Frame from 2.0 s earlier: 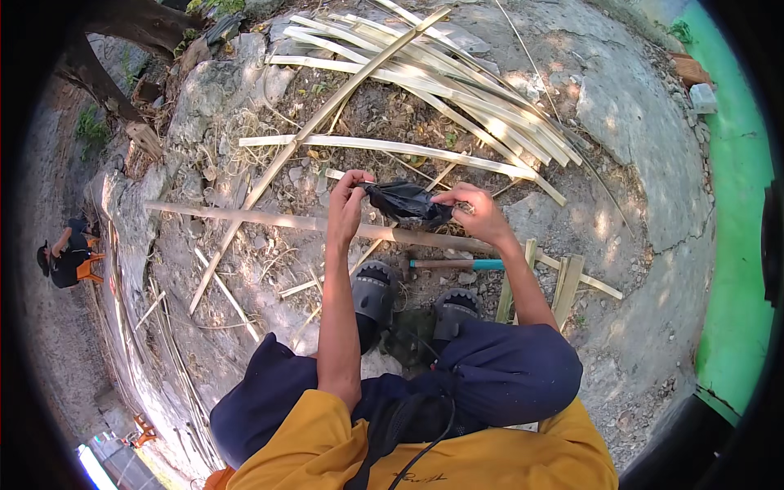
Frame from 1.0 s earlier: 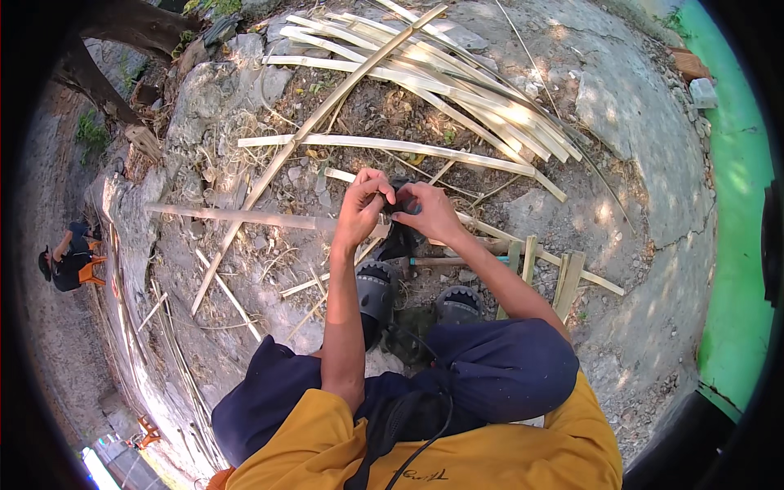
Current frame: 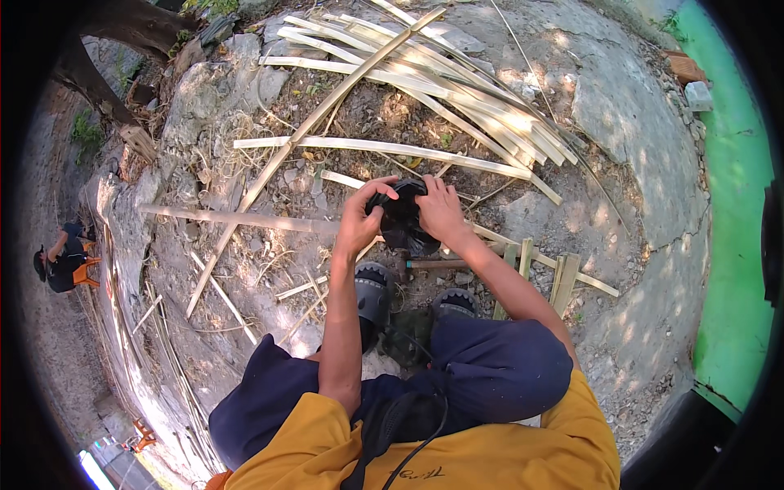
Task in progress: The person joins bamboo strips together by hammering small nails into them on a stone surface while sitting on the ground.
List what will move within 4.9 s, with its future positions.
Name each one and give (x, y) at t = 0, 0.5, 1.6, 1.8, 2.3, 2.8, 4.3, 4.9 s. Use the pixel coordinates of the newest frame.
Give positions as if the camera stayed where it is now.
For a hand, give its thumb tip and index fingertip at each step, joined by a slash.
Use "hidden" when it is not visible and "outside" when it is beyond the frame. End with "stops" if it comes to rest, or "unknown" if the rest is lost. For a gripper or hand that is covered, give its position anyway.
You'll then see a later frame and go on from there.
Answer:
short pale green bamboo slat: (524, 267) (524, 267) (524, 267) (538, 297) (534, 294) (534, 296) (525, 298) (533, 296)
left hand: (376, 207)/(393, 195) (383, 200)/(397, 192) (519, 234)/(523, 222) (526, 240)/(531, 231) (521, 241)/(526, 235) stops
right hand: (418, 202)/(422, 198) (420, 189)/(424, 190) (530, 286)/(530, 278) (516, 291)/(534, 281) (507, 311)/(523, 302) (506, 315)/(520, 306) (540, 260)/(541, 252) (529, 250)/(531, 249)

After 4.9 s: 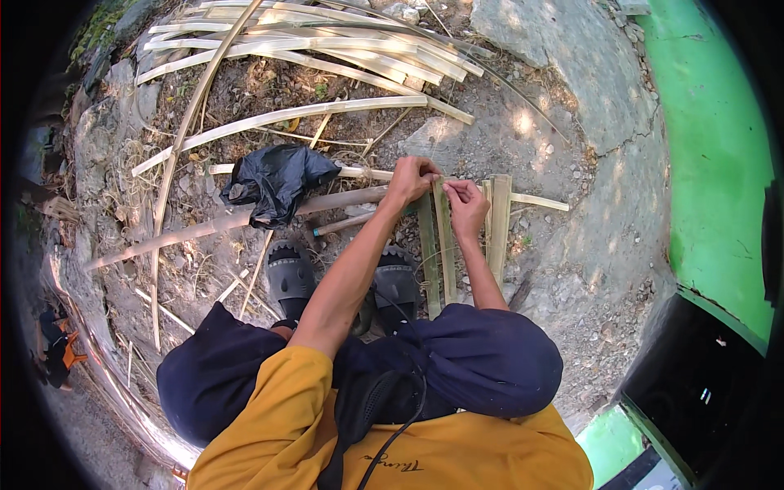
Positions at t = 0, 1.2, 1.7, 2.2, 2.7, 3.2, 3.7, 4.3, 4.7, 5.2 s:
right hand: (447, 181)/(450, 180) (456, 182)/(462, 175) (446, 183)/(451, 179) (451, 185)/(458, 182) (448, 184)/(455, 181) (447, 185)/(454, 180) (446, 184)/(450, 183) (444, 186)/(446, 183) (437, 195)/(440, 188) (383, 245)/(375, 230)

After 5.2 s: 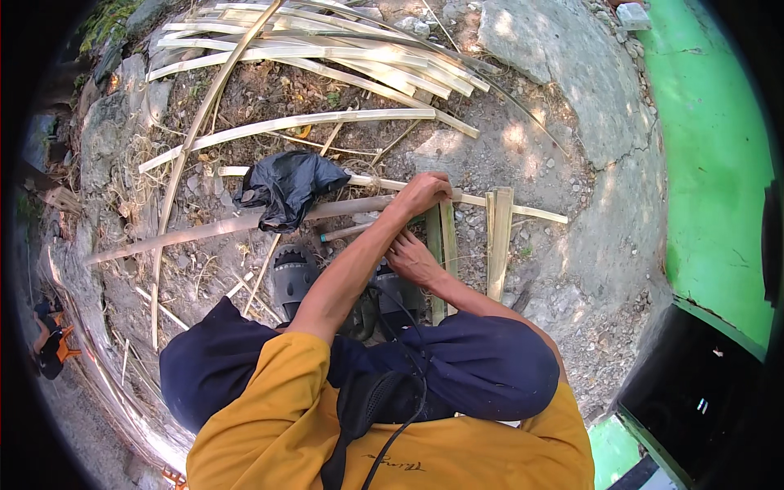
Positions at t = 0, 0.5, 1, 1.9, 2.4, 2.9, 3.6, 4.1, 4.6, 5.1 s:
hammer with teal grip: (348, 232) (353, 234) (460, 276) (461, 228) stops
right hand: (389, 253)/(381, 238) (362, 235)/(358, 222) (463, 293)/(466, 282) (457, 237)/(459, 237) (456, 238)/(461, 233) stops

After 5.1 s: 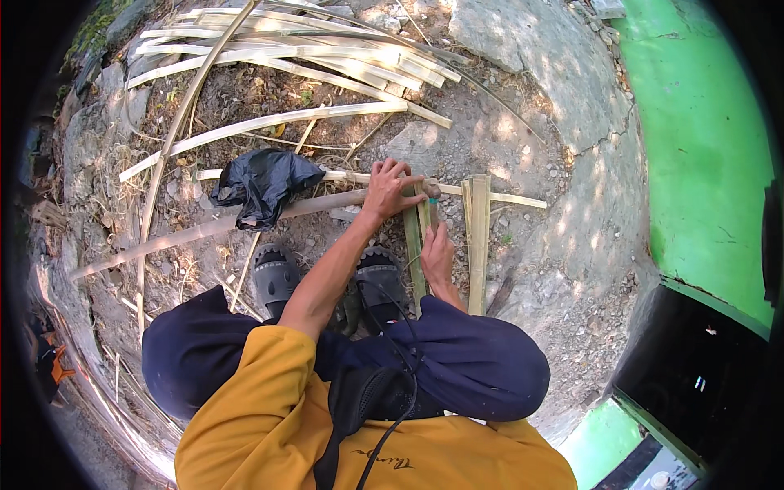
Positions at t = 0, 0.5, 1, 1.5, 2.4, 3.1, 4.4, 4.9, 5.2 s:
hammer with teal grip: (434, 218) (446, 219) (441, 221) (451, 225) (445, 217) (445, 218) (444, 217) (442, 218) (442, 211)
left hand: (423, 195)/(423, 176) (415, 194)/(411, 169) (382, 195)/(385, 178) (386, 197)/(388, 177) (381, 184)/(386, 165) (384, 185)/(390, 164) (420, 181)/(418, 162) stops
right hand: (431, 225)/(434, 221) (438, 227)/(440, 226) (420, 227)/(437, 225) (432, 229)/(443, 227) (431, 211)/(440, 209) (430, 212)/(439, 211) (424, 215)/(439, 211) (419, 217)/(436, 213) (439, 206)/(441, 209)

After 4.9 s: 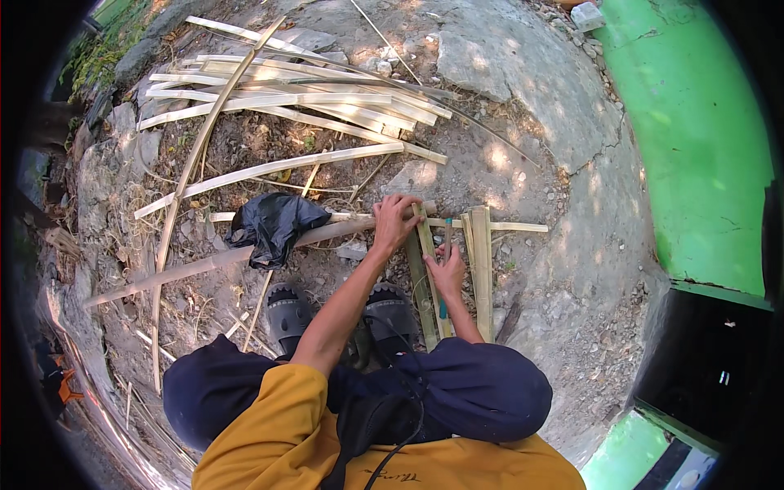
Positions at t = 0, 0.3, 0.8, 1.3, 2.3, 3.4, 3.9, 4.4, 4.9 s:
hammer with teal grip: (447, 250) (444, 243) (446, 240) (447, 241) (437, 233) (479, 256) (500, 271) (501, 278) (501, 278)
long brown bamboo strip: (244, 254) (242, 254) (244, 251) (243, 251) (244, 249) (233, 254) (231, 256) (224, 246) (230, 228)
short pale green bamboo slat: (430, 263) (429, 263) (430, 249) (430, 249) (429, 256) (433, 267) (435, 273) (430, 245) (430, 245)
left hand: (422, 216)/(419, 198) (424, 216)/(420, 198) (425, 216)/(421, 197) (427, 217)/(422, 198) (426, 218)/(420, 197) (427, 219)/(422, 199) (418, 220)/(416, 197) (396, 236)/(397, 215) (394, 237)/(393, 220)
right hand: (424, 251)/(441, 245) (442, 239)/(445, 241) (425, 245)/(442, 239) (426, 249)/(444, 242) (440, 239)/(441, 239) (474, 257)/(476, 258) (497, 280)/(502, 276) (513, 115)/(515, 114) (506, 93)/(504, 104)

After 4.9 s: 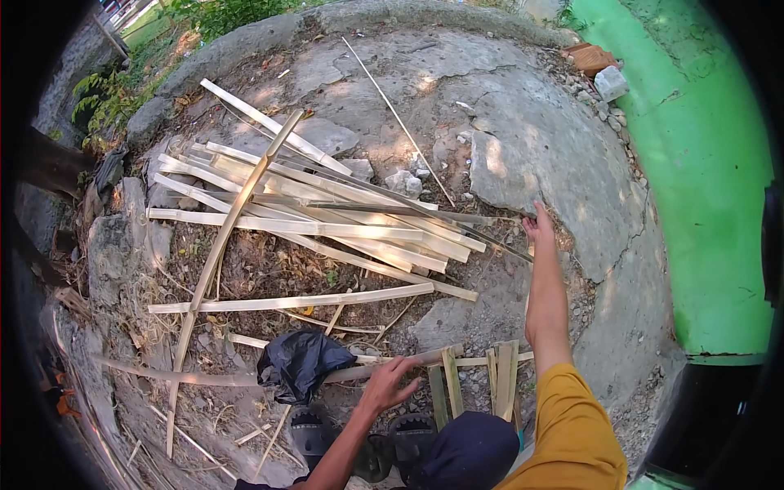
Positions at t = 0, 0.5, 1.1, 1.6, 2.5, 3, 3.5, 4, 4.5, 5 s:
flat grey stone slab: (507, 174) (505, 172) (488, 171) (519, 213) (514, 231) (521, 233) (529, 325) (475, 390) (426, 420) (378, 461)
long brown bamboo strip: (255, 380) (252, 380) (252, 383) (256, 380) (235, 378) stops
left hand: (419, 377)/(418, 360) (417, 381)/(418, 364) (416, 377)/(414, 359) (413, 366)/(411, 346) (496, 220)/(465, 209) (492, 225)/(474, 212) (499, 326)/(485, 307) (436, 403)/(409, 394) (397, 418)/(372, 408) (378, 445)/(356, 435)
right hand: (534, 195)/(531, 205) (536, 196)/(537, 203) (518, 184)/(516, 188) (550, 230)/(548, 228) (531, 231)/(538, 244) (531, 246)/(536, 250) (544, 345)/(543, 337) (495, 399)/(516, 379) (473, 406)/(496, 380) (442, 445)/(468, 423)

